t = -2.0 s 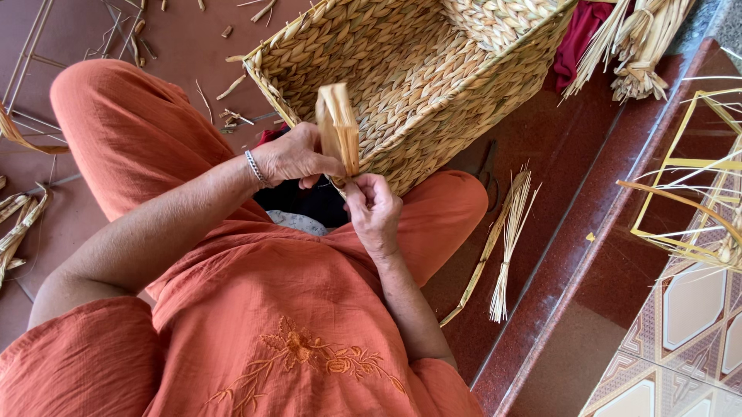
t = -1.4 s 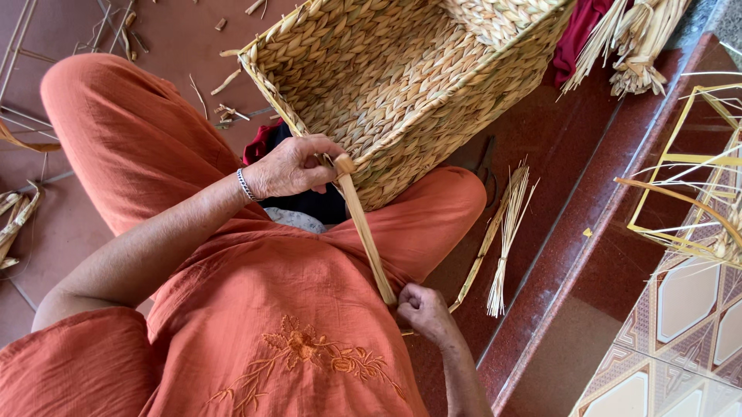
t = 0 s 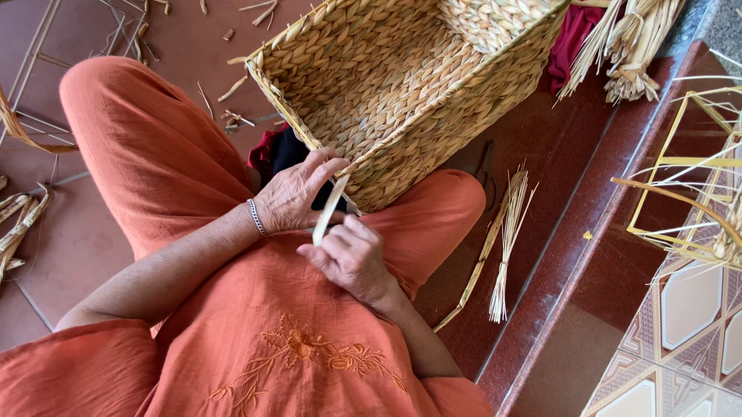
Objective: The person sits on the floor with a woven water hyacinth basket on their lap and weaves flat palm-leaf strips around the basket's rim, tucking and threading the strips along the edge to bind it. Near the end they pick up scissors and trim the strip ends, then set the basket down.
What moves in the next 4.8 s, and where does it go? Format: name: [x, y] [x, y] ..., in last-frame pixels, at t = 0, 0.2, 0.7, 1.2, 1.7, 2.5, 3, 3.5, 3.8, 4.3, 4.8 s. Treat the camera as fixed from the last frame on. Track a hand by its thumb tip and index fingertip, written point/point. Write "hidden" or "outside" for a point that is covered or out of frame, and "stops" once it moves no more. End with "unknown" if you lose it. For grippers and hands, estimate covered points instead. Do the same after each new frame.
woven water hyacinth basket: [400, 81] [401, 80] [398, 74] [390, 52] [331, 98] [343, 106] [337, 107] [339, 98] stops
flat tan leaf strip: [329, 211] [314, 200] [296, 168] [375, 163] [430, 191] [397, 27] [399, 41] [450, 61] [462, 41] [485, 38] [479, 58]
left hand: [337, 213]/[341, 161] [327, 173]/[339, 141] [310, 155]/[318, 140] [385, 151]/[385, 141] [440, 142]/[440, 142] outside outside [451, 118]/[451, 112] [452, 132]/[455, 121] [453, 134]/[463, 120] [447, 158]/[467, 128]
right hand: [305, 251]/[329, 254] [320, 225]/[333, 227] [346, 205]/[396, 168] [402, 188]/[431, 163] [443, 186]/[460, 158] [464, 150]/[472, 129] [459, 145]/[466, 135] [457, 147]/[469, 136] [457, 148]/[472, 149] [457, 150]/[469, 145] [465, 172]/[469, 178]

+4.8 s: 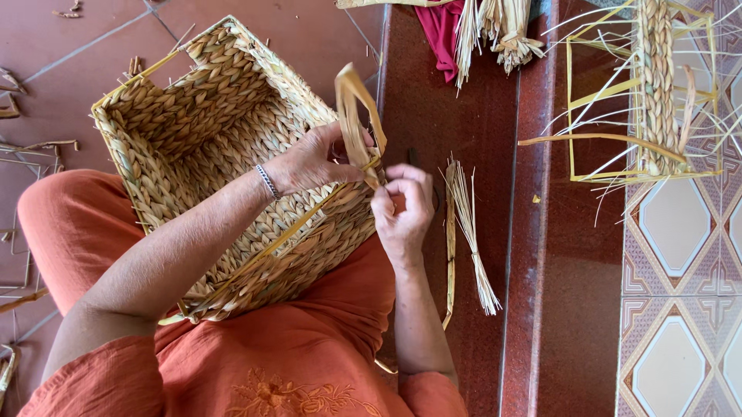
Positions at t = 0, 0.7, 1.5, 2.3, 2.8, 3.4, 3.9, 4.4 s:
flat tan leaf strip: [349, 87] [372, 223] [381, 231] [283, 89] [307, 93] [337, 109] [346, 116] [345, 116]
left hand: [363, 181]/[370, 147] [357, 175]/[354, 174] [355, 176]/[365, 154] [308, 94]/[309, 96] [278, 82]/[281, 39] [335, 124]/[342, 140] [361, 162]/[362, 152] [359, 157]/[362, 148]
right hand: [383, 187]/[388, 191] [383, 286]/[392, 268] [385, 224]/[382, 241] [378, 168]/[378, 156] [378, 167]/[379, 158] [371, 170]/[378, 161] [372, 171]/[385, 160] [363, 176]/[375, 165]

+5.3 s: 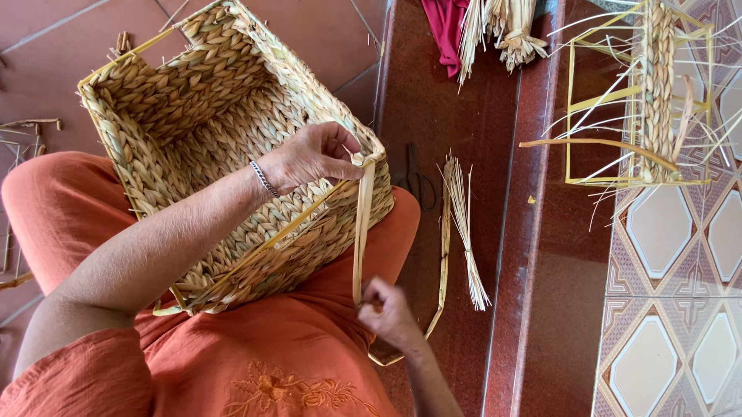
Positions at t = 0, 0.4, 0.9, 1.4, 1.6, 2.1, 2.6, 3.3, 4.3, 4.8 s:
flat tan leaf strip: [362, 229] [356, 213] [361, 231] [321, 202] [293, 161] [297, 119] [307, 120] [326, 141] [338, 133] [361, 170]
left hand: [358, 173]/[356, 153] [354, 177]/[346, 168] [351, 178]/[342, 175] [349, 170]/[355, 149] [324, 129]/[334, 134] [254, 80]/[191, 31] [265, 100]/[247, 118] [340, 158]/[348, 144] [350, 161]/[357, 144] [353, 166]/[359, 152]
right hand: [368, 309]/[367, 305] [373, 230]/[368, 210] [356, 219]/[358, 235] [388, 205]/[367, 201] [376, 160]/[387, 134] [366, 176]/[383, 141] [365, 175]/[384, 141] [363, 175]/[383, 143] [358, 178]/[370, 170] [393, 208]/[393, 212]

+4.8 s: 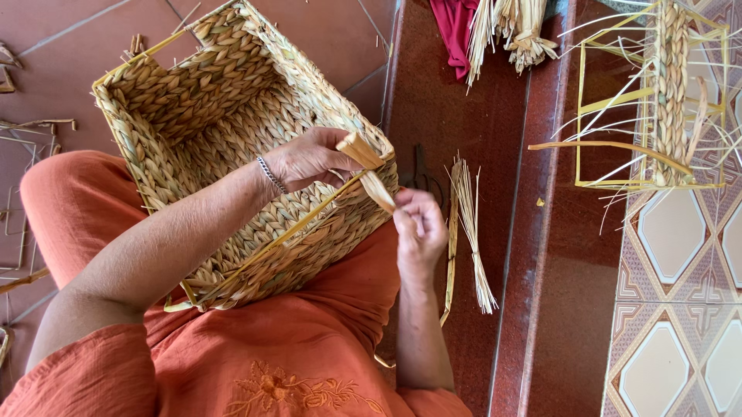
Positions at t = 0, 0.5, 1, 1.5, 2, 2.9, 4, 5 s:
flat tan leaf strip: [369, 171] [359, 231] [354, 236] [358, 237] [306, 180] [309, 125] [320, 144] [336, 139]
left hand: [361, 167]/[367, 154] [353, 174]/[363, 173] [358, 179]/[347, 177] [361, 180]/[351, 174] [345, 168]/[345, 165] [297, 145]/[295, 88] [336, 176]/[344, 155] [340, 185]/[349, 170]
right hand: [401, 210]/[401, 214] [365, 289]/[368, 284] [353, 229]/[356, 243] [359, 238]/[363, 252] [382, 190]/[385, 180] [359, 186]/[370, 174] [355, 187]/[372, 188] [344, 190]/[356, 188]

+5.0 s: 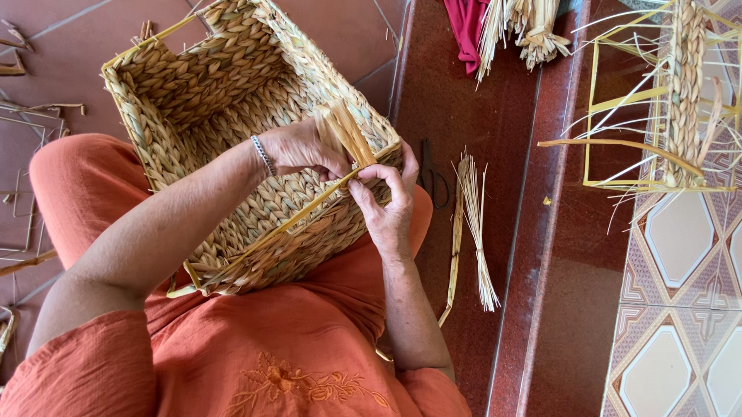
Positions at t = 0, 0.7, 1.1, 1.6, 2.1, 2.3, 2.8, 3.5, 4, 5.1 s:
flat tan leaf strip: [343, 130] [342, 131] [337, 139] [344, 137] [353, 151] [372, 196] [357, 224] [352, 217] [387, 207] [283, 131]
left hand: [346, 176]/[356, 162] [347, 165]/[352, 150] [328, 163]/[342, 161] [334, 167]/[343, 166] [346, 191]/[346, 149] [350, 187]/[345, 121] [347, 185]/[353, 158] [336, 206]/[351, 163] [347, 203]/[356, 168] [331, 162]/[342, 159]
right hand: [350, 182]/[362, 180] [352, 183]/[359, 177] [354, 185]/[362, 183] [353, 187]/[362, 191] [379, 195]/[382, 197] [410, 235]/[416, 235] [380, 284]/[387, 251] [346, 233]/[344, 249] [411, 207]/[389, 228] [358, 179]/[366, 182]

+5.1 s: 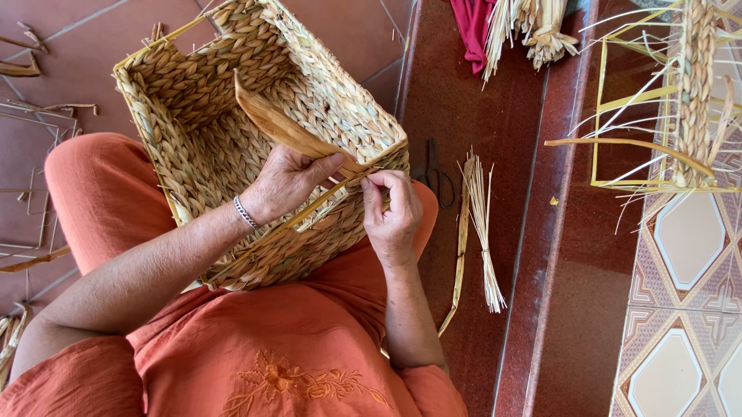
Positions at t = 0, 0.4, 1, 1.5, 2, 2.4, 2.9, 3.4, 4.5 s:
flat tan leaf strip: [290, 131] [291, 128] [287, 118] [290, 118] [292, 114] [297, 111] [296, 132] [287, 132] [320, 154]
left hand: [337, 161]/[348, 159] [337, 160]/[347, 160] [335, 153]/[350, 159] [333, 147]/[347, 156] [334, 145]/[348, 158] [334, 172]/[357, 151] [355, 168]/[360, 162] [345, 175]/[359, 150] [282, 147]/[280, 136]
right hand: [364, 179]/[372, 181] [360, 179]/[371, 176] [363, 181]/[371, 180] [358, 182]/[374, 172] [360, 180]/[365, 173] [357, 181]/[364, 172] [361, 178]/[423, 146] [359, 172]/[412, 131] [362, 177]/[416, 134]

